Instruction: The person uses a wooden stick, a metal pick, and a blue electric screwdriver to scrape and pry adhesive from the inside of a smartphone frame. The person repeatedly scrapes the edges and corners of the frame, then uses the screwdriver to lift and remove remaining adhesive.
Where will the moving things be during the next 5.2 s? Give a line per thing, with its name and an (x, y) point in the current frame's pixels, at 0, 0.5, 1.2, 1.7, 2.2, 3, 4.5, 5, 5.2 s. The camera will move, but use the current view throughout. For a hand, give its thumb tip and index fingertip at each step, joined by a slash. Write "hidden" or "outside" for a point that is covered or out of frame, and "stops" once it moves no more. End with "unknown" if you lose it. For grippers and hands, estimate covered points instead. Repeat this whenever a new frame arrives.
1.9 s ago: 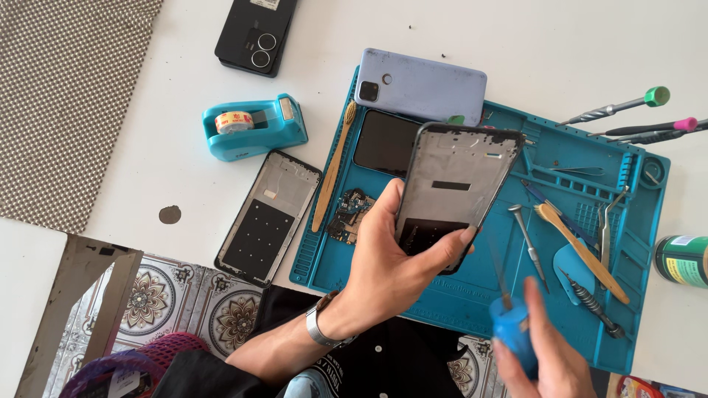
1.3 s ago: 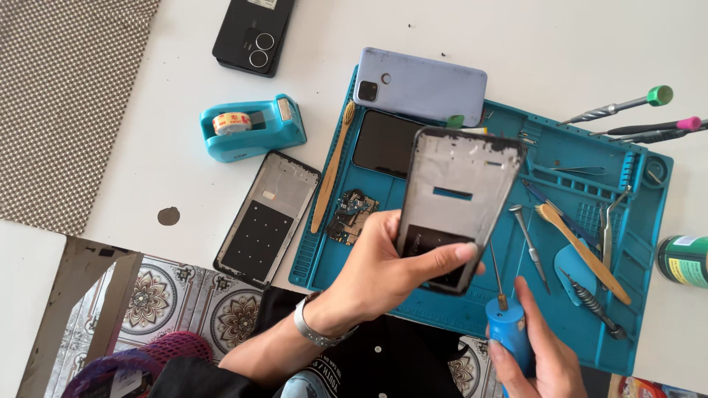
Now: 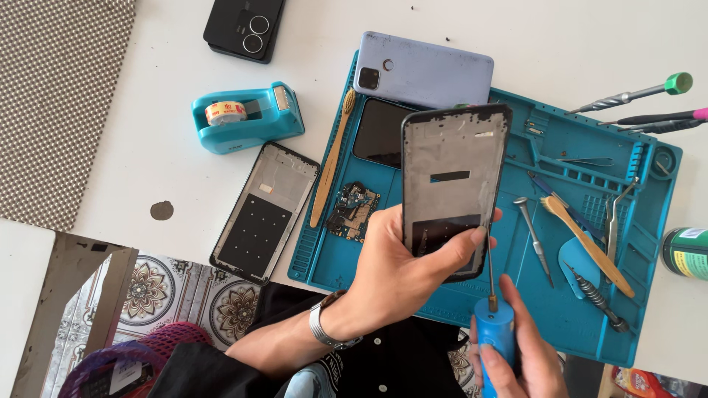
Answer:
bare smartphone frame: (450, 191) (435, 185) (442, 190) (447, 193) (453, 215) (443, 249) (440, 239) stops
blue electric screwdriver: (496, 335) (471, 331) (469, 324) (473, 325) (513, 320) (515, 323) (520, 317) (544, 325) (530, 325)
left hand: (476, 235)/(489, 215) (468, 224)/(479, 205) (473, 226)/(485, 210) (474, 232)/(486, 215) (466, 238)/(467, 195) (472, 222)/(482, 212) (470, 228)/(474, 212) stops
right hand: (487, 344)/(510, 284) (463, 333)/(491, 277) (460, 325)/(493, 273) (463, 325)/(496, 272) (498, 326)/(528, 262) (506, 337)/(538, 273) (508, 329)/(544, 267) (532, 334)/(567, 273) (519, 338)/(547, 275)

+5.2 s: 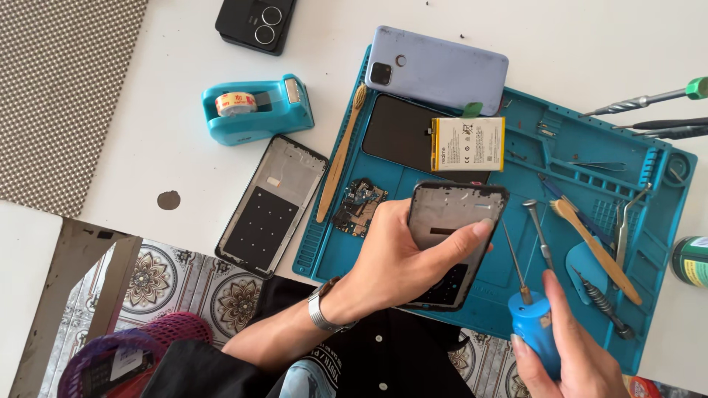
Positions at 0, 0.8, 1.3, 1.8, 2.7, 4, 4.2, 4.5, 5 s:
bare smartphone frame: (448, 245) (451, 253) (448, 256) (424, 287) (405, 282) (383, 293) (380, 296) (389, 284) (389, 280)
blue electric screwdriver: (534, 328) (540, 326) (543, 324) (580, 305) (514, 298) (514, 326) (520, 324) (529, 332) (527, 329)
left hand: (480, 232)/(483, 220) (484, 239)/(483, 230) (479, 245)/(479, 240) (461, 296)/(463, 283) (442, 269)/(442, 245) (424, 256)/(416, 275) (425, 263)/(425, 280) (419, 243)/(431, 261) (419, 232)/(431, 249)
right hand: (523, 341)/(554, 279) (528, 336)/(566, 275) (532, 334)/(568, 274) (567, 320)/(607, 259) (491, 307)/(511, 250) (508, 346)/(506, 278) (515, 348)/(513, 282) (524, 354)/(522, 287) (524, 350)/(525, 284)

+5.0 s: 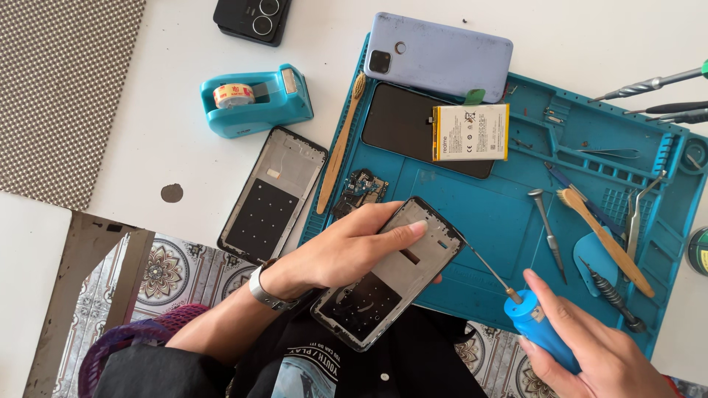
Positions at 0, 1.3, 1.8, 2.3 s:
bare smartphone frame: (389, 273) (376, 291) (395, 277) (436, 247)
blue electric screwdriver: (537, 325) (534, 330) (555, 292) (529, 277)
left hand: (420, 225)/(434, 242) (420, 259)/(425, 278) (424, 236)/(444, 247) (382, 176)/(453, 188)
right hand: (533, 346)/(536, 279) (531, 353)/(525, 283) (534, 311)/(553, 244) (514, 284)/(542, 242)

